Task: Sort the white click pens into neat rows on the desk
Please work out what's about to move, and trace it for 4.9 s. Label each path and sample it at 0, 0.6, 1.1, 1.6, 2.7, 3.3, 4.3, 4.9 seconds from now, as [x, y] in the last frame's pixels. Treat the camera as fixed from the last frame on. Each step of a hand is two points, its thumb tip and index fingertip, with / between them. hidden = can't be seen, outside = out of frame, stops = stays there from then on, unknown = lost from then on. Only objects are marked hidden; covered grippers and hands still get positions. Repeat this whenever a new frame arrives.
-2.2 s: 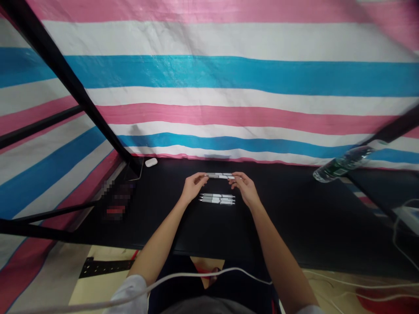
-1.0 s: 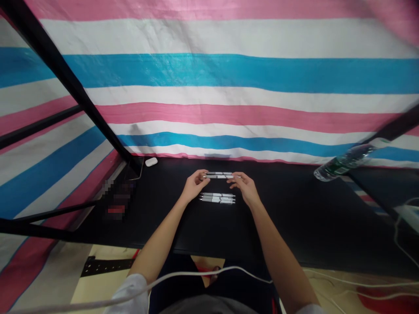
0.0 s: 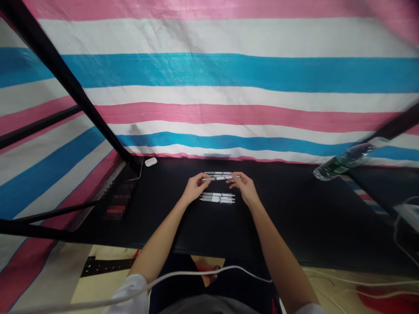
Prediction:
white click pen: [221, 178] [222, 177] [229, 174] [222, 183] [218, 187] stops
grey pen grip section: hidden hidden [210, 175] [208, 175] [211, 180] [211, 182] [196, 176] [197, 179]
left hand: [211, 180]/[210, 178] [209, 178]/[209, 178] [207, 176]/[207, 176] [205, 174]/[204, 174] [213, 181]/[212, 180] [214, 183]/[214, 180] [205, 174]/[204, 176] [209, 176]/[207, 180]
right hand: [232, 175]/[230, 175] [234, 174]/[232, 174] [241, 171]/[239, 171] [227, 181]/[228, 181] [224, 181]/[224, 179] [222, 185]/[217, 183] [228, 179]/[224, 179] [222, 183]/[220, 182]

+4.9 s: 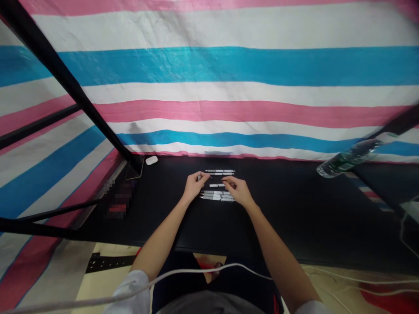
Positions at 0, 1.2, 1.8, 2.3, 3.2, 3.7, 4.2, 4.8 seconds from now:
thin pen ink refill: [218, 179] [225, 164] [220, 165] [219, 170] [217, 173] [217, 173] [218, 175] [221, 170]
left hand: [210, 175]/[208, 178] [202, 168]/[200, 177] [204, 169]/[202, 177] [204, 170]/[206, 173] [206, 172]/[205, 173] [206, 172]/[205, 173] [209, 175]/[208, 175] [188, 162]/[205, 165]
right hand: [223, 182]/[221, 181] [239, 170]/[238, 171] [235, 172]/[237, 172] [236, 171]/[236, 172] [234, 172]/[234, 173] [235, 172]/[235, 173] [232, 173]/[232, 174] [237, 171]/[238, 172]

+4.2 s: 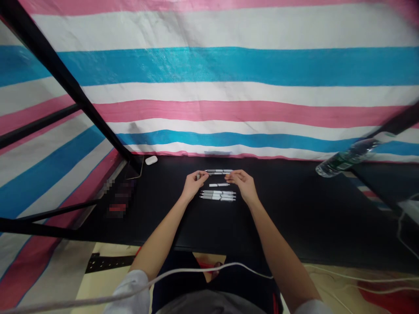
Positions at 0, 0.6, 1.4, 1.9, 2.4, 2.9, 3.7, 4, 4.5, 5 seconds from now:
white click pen: [219, 185] [219, 185] [219, 185] [219, 185] [219, 185] [219, 185] [226, 175] [233, 169] [231, 168] [228, 169]
grey pen grip section: [198, 175] [197, 173] [201, 172] [205, 169] [210, 172] [206, 170] [206, 169] [205, 168] stops
left hand: [209, 174]/[208, 175] [188, 161]/[205, 165] [200, 169]/[201, 166] [201, 169]/[200, 167] [207, 173]/[206, 170] [202, 170]/[201, 168] [201, 169]/[200, 167] [200, 169]/[200, 167] stops

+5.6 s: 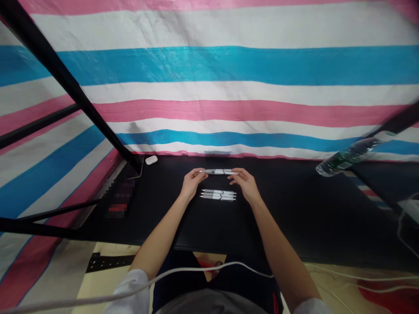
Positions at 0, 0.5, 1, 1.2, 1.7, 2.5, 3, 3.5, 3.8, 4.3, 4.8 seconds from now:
white click pen: [222, 171] [221, 172] [221, 172] [221, 172] [221, 171] [221, 171] [222, 172] [223, 172] [227, 174] [246, 176] [246, 176]
left hand: [205, 171]/[204, 170] [207, 175]/[206, 171] [205, 171]/[204, 173] [206, 173]/[204, 168] [207, 172]/[205, 170] [208, 173]/[207, 171] [209, 174]/[208, 172] [209, 174]/[208, 175] [212, 176]/[212, 175] [206, 171]/[209, 175] [205, 171]/[208, 175]
right hand: [232, 174]/[232, 171] [234, 172]/[233, 175] [233, 171]/[233, 173] [234, 171]/[233, 172] [234, 172]/[233, 172] [233, 172]/[232, 172] [234, 171]/[233, 172] [235, 171]/[233, 170] [239, 168]/[236, 167] [268, 167]/[259, 171] [266, 168]/[262, 174]

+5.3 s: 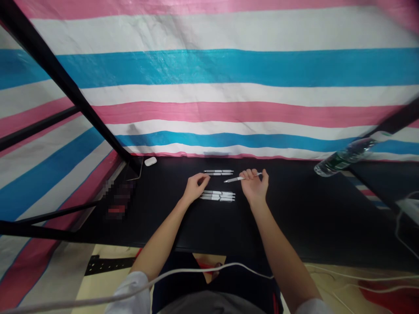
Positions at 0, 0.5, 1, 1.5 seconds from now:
white click pen: [243, 177] [227, 178] [218, 186] [218, 188]
left hand: [209, 177]/[211, 178] [216, 184]/[217, 184] [209, 185]/[209, 187] [206, 183]/[208, 184]
right hand: [263, 167]/[257, 177] [236, 171]/[234, 175] [224, 186]/[224, 187] [223, 187]/[223, 187]

